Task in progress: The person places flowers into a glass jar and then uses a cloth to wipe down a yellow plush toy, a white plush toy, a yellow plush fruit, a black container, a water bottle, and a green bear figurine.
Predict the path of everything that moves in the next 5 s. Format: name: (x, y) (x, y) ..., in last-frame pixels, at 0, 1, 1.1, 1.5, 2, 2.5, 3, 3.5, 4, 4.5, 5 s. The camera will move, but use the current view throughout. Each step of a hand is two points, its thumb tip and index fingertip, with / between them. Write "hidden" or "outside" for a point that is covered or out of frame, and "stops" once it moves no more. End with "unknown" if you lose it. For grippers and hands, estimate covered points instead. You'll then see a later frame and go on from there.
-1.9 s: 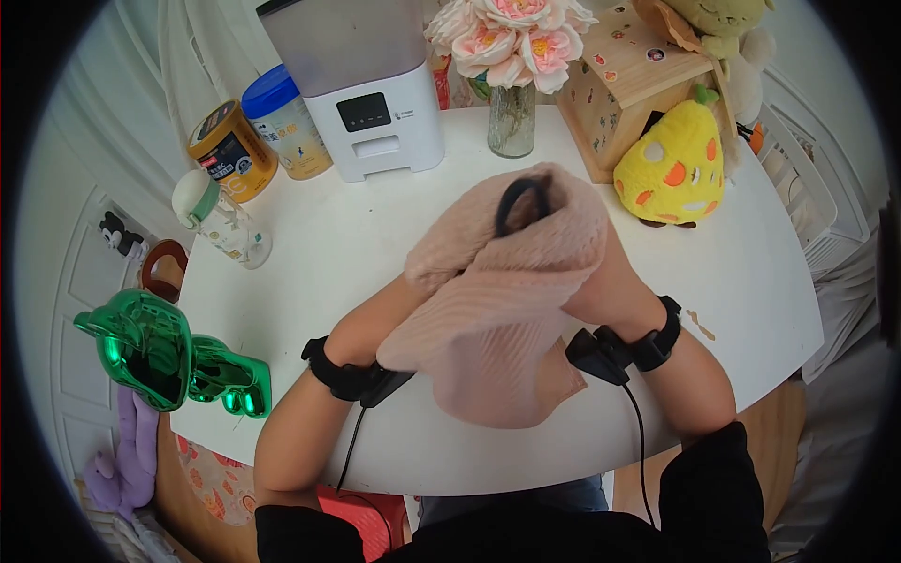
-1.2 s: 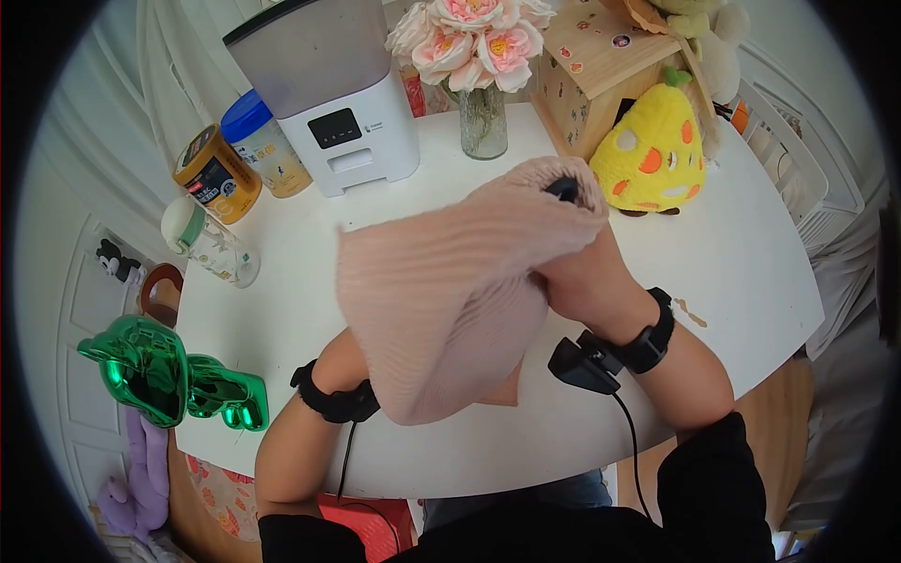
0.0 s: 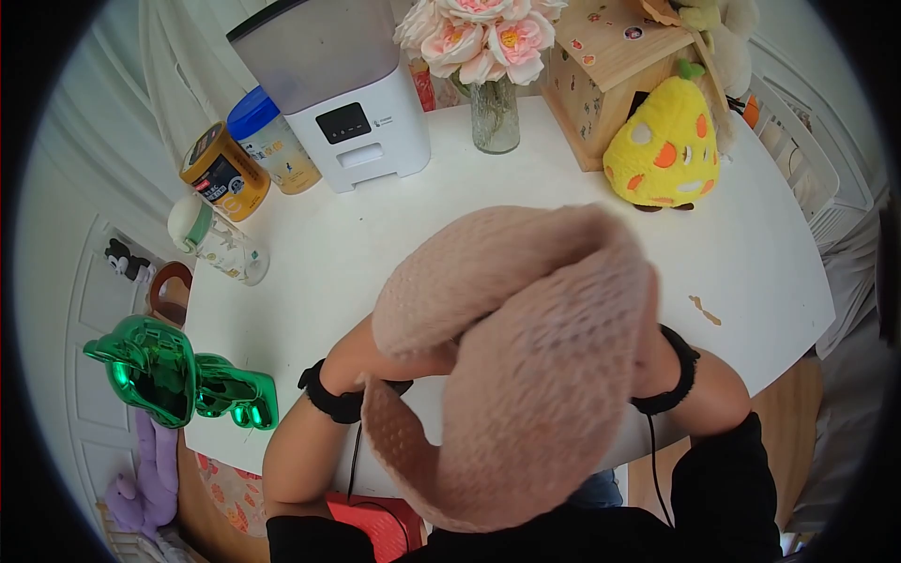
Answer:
pink textured cloth: (521, 352) (508, 324) (506, 317) (558, 317) (503, 325) (564, 307) (546, 305) (508, 309) (540, 320) (506, 287) (570, 314)
water bottle with dark domed cap and loop: (528, 296) (490, 314) (487, 307) (483, 315) (481, 322) (489, 312) (466, 298) (470, 290) (478, 312) (527, 262) (501, 302)
left hand: (504, 345)/(521, 275) (481, 369)/(498, 287) (478, 370)/(495, 294) (492, 380)/(512, 279) (490, 359)/(497, 280) (498, 369)/(514, 280) (505, 356)/(507, 261) (504, 349)/(501, 274) (493, 363)/(497, 271) (545, 367)/(533, 275) (523, 352)/(511, 269)
right hand: (497, 357)/(464, 293) (490, 378)/(446, 299) (486, 371)/(440, 296) (498, 374)/(446, 294) (454, 362)/(428, 262) (486, 338)/(448, 260) (477, 328)/(444, 243) (461, 323)/(448, 235) (489, 356)/(457, 271) (492, 329)/(469, 253) (576, 324)/(552, 249)

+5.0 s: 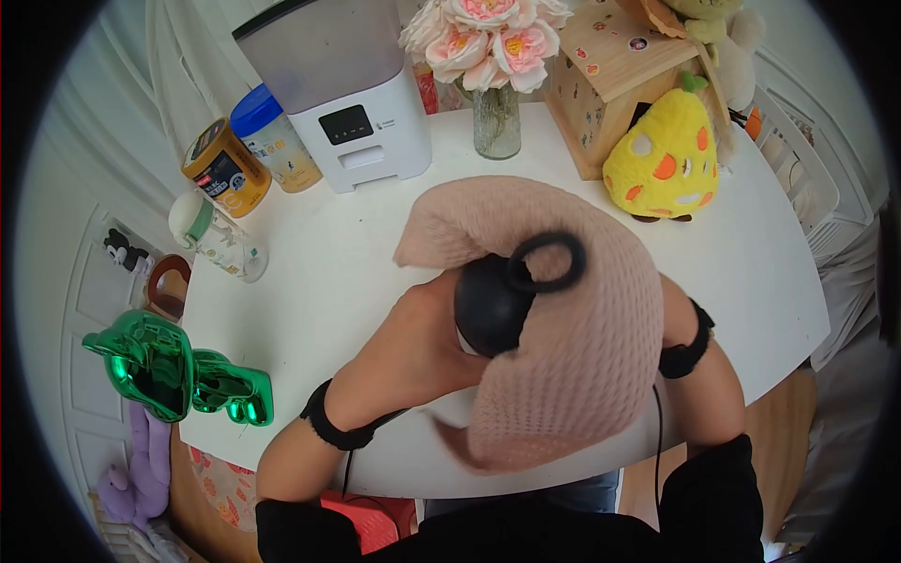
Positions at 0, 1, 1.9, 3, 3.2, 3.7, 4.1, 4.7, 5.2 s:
pink textured cloth: (563, 324) (538, 316) (536, 312) (521, 309) (547, 314) (534, 317) (553, 313) (591, 305) (543, 308)
water bottle with dark domed cap and loop: (496, 310) (490, 296) (487, 292) (511, 290) (489, 293) (491, 294) (492, 301) (496, 309) (515, 285)
left hand: (516, 360)/(507, 278) (506, 349)/(505, 281) (506, 346)/(492, 277) (516, 366)/(498, 272) (513, 353)/(490, 269) (510, 349)/(491, 276) (519, 366)/(508, 277) (523, 358)/(508, 288) (513, 370)/(501, 295)
right hand: (569, 333)/(547, 259) (483, 359)/(472, 288) (468, 313)/(479, 248) (465, 330)/(460, 235) (471, 328)/(461, 230) (465, 326)/(446, 234) (471, 323)/(444, 235) (477, 329)/(436, 246) (496, 331)/(474, 225)

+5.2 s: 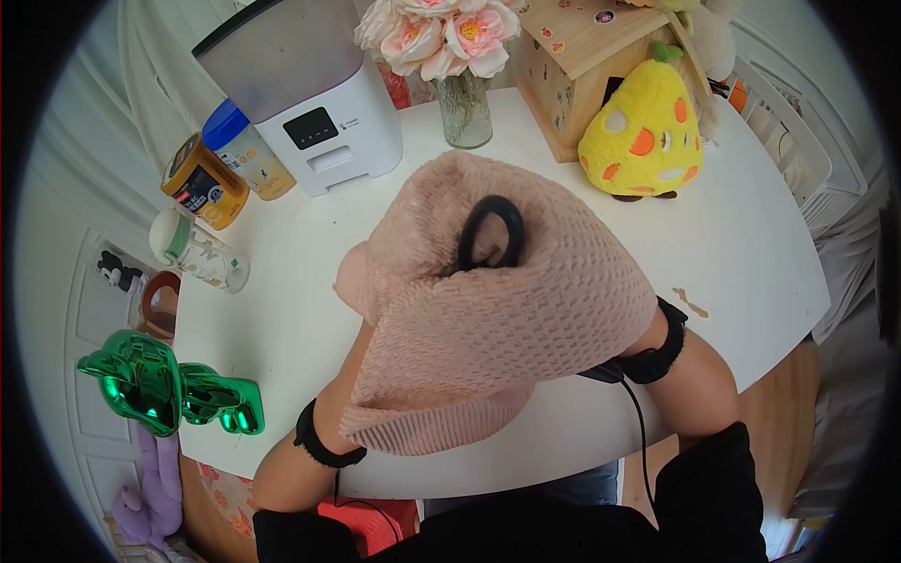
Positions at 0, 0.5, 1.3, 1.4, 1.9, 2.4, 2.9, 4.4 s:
pink textured cloth: (500, 303) (553, 310) (539, 305) (507, 307) (558, 298) (510, 306) (549, 322) (516, 330)
water bottle with dark domed cap and loop: (479, 279) (464, 321) (473, 322) (488, 304) (476, 319) (488, 307) (451, 320) (444, 297)
left hand: (479, 369)/(467, 290) (503, 358)/(480, 251) (517, 357)/(510, 256) (527, 350)/(521, 239) (493, 368)/(491, 283) (478, 366)/(468, 290) (488, 361)/(481, 290) (442, 354)/(423, 281)
right hand: (450, 330)/(419, 220) (453, 341)/(444, 248) (465, 385)/(427, 298) (463, 397)/(423, 308) (492, 395)/(441, 305) (425, 387)/(449, 297) (480, 406)/(414, 305) (465, 341)/(437, 252)

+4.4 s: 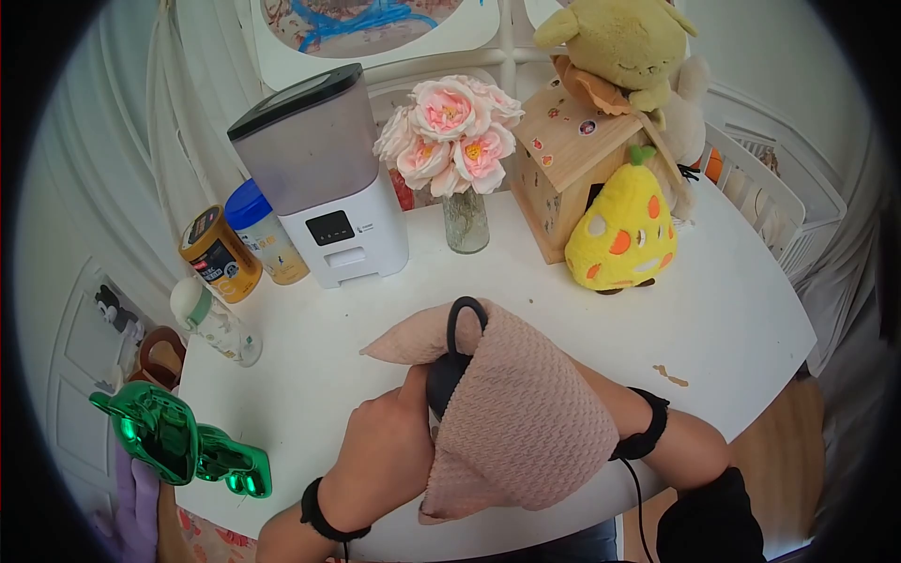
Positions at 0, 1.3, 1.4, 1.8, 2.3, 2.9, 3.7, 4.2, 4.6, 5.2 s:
pink textured cloth: (514, 411) (497, 414) (483, 389) (509, 387) (506, 351) (497, 392) (491, 379) (497, 381) (484, 370) (485, 372)
water bottle with dark domed cap and loop: (453, 387) (424, 374) (407, 347) (427, 368) (438, 326) (445, 360) (426, 345) (422, 370) (413, 338) (361, 335)
left hand: (451, 433)/(435, 374) (456, 384)/(326, 252) (441, 346)/(295, 220) (456, 400)/(301, 230) (462, 345)/(283, 228) (441, 420)/(393, 275) (438, 358)/(385, 273) (432, 399)/(389, 290) (440, 339)/(396, 272) (247, 283)/(297, 254)
right hand: (475, 420)/(451, 353) (495, 445)/(422, 367) (458, 441)/(413, 345) (431, 441)/(382, 315) (434, 392)/(422, 317) (436, 393)/(430, 321) (419, 414)/(413, 350) (450, 422)/(436, 347) (416, 398)/(406, 312) (408, 424)/(385, 317)

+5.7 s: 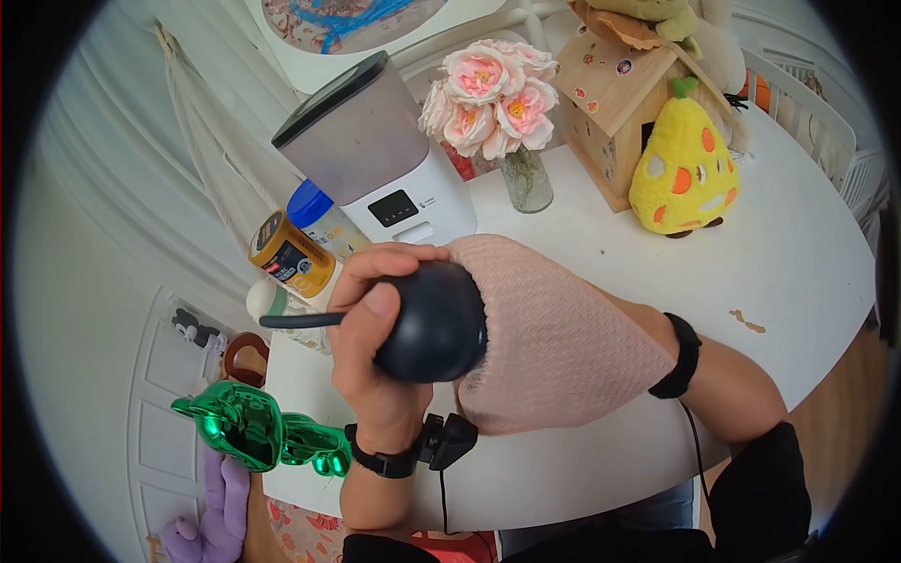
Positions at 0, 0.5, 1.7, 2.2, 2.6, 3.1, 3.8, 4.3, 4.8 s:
pink textured cloth: (556, 338) (556, 324) (582, 348) (566, 314) (573, 339) (559, 339) (557, 337) (563, 344) (564, 343)
water bottle with dark domed cap and loop: (465, 327) (487, 298) (503, 335) (494, 290) (496, 315) (485, 317) (455, 294) (490, 318) (495, 316)
left hand: (370, 304)/(409, 264) (479, 271)/(431, 224) (487, 372)/(448, 259) (491, 295)/(418, 225) (487, 348)/(429, 230) (496, 314)/(433, 243) (384, 254)/(367, 216) (489, 347)/(420, 220) (503, 364)/(427, 227)
right hand: (497, 410)/(476, 331) (493, 379)/(481, 317) (526, 413)/(480, 323) (497, 356)/(473, 280) (519, 417)/(470, 315) (502, 396)/(463, 344) (512, 411)/(482, 332) (483, 402)/(452, 310) (487, 389)/(462, 339)

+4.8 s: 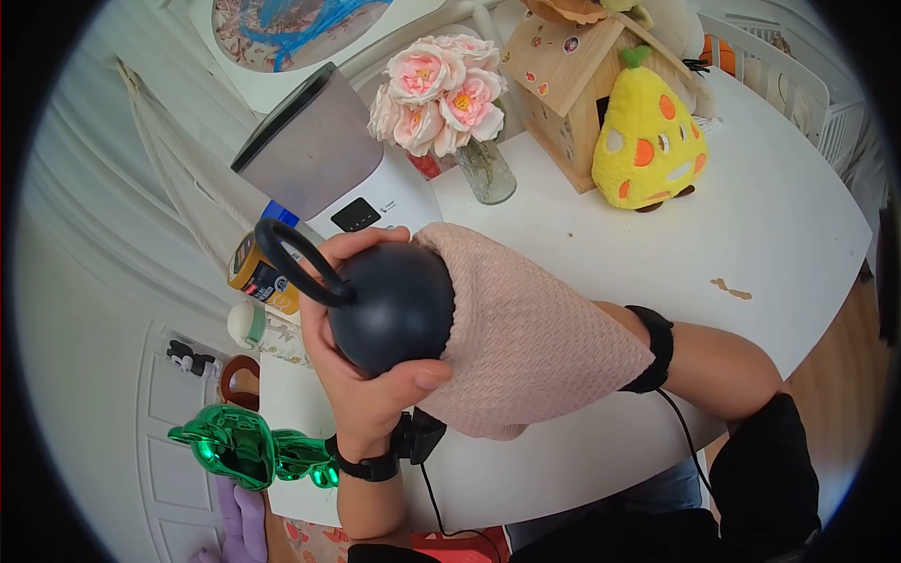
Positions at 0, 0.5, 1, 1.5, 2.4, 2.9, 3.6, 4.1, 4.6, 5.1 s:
pink textured cloth: (524, 335) (535, 360) (494, 327) (525, 349) (512, 369) (493, 343) (524, 311) (527, 354) (526, 333) (503, 315)
water bottle with dark domed cap and loop: (434, 317) (380, 358) (374, 304) (377, 292) (406, 346) (416, 316) (436, 300) (441, 335) (417, 328) (385, 301)
left hand: (442, 365)/(362, 235) (236, 441)/(255, 249) (263, 294)/(284, 247) (267, 286)/(283, 228) (430, 395)/(385, 259) (431, 311)/(362, 241) (452, 313)/(363, 237) (395, 356)/(370, 263) (342, 352)/(317, 251) (253, 301)/(264, 254)
right hand: (450, 389)/(418, 341) (444, 403)/(415, 328) (443, 358)/(428, 304) (464, 358)/(437, 308) (435, 411)/(397, 295) (412, 370)/(392, 284) (435, 346)/(439, 280) (456, 394)/(437, 324) (477, 374)/(452, 310) (461, 342)/(429, 251)

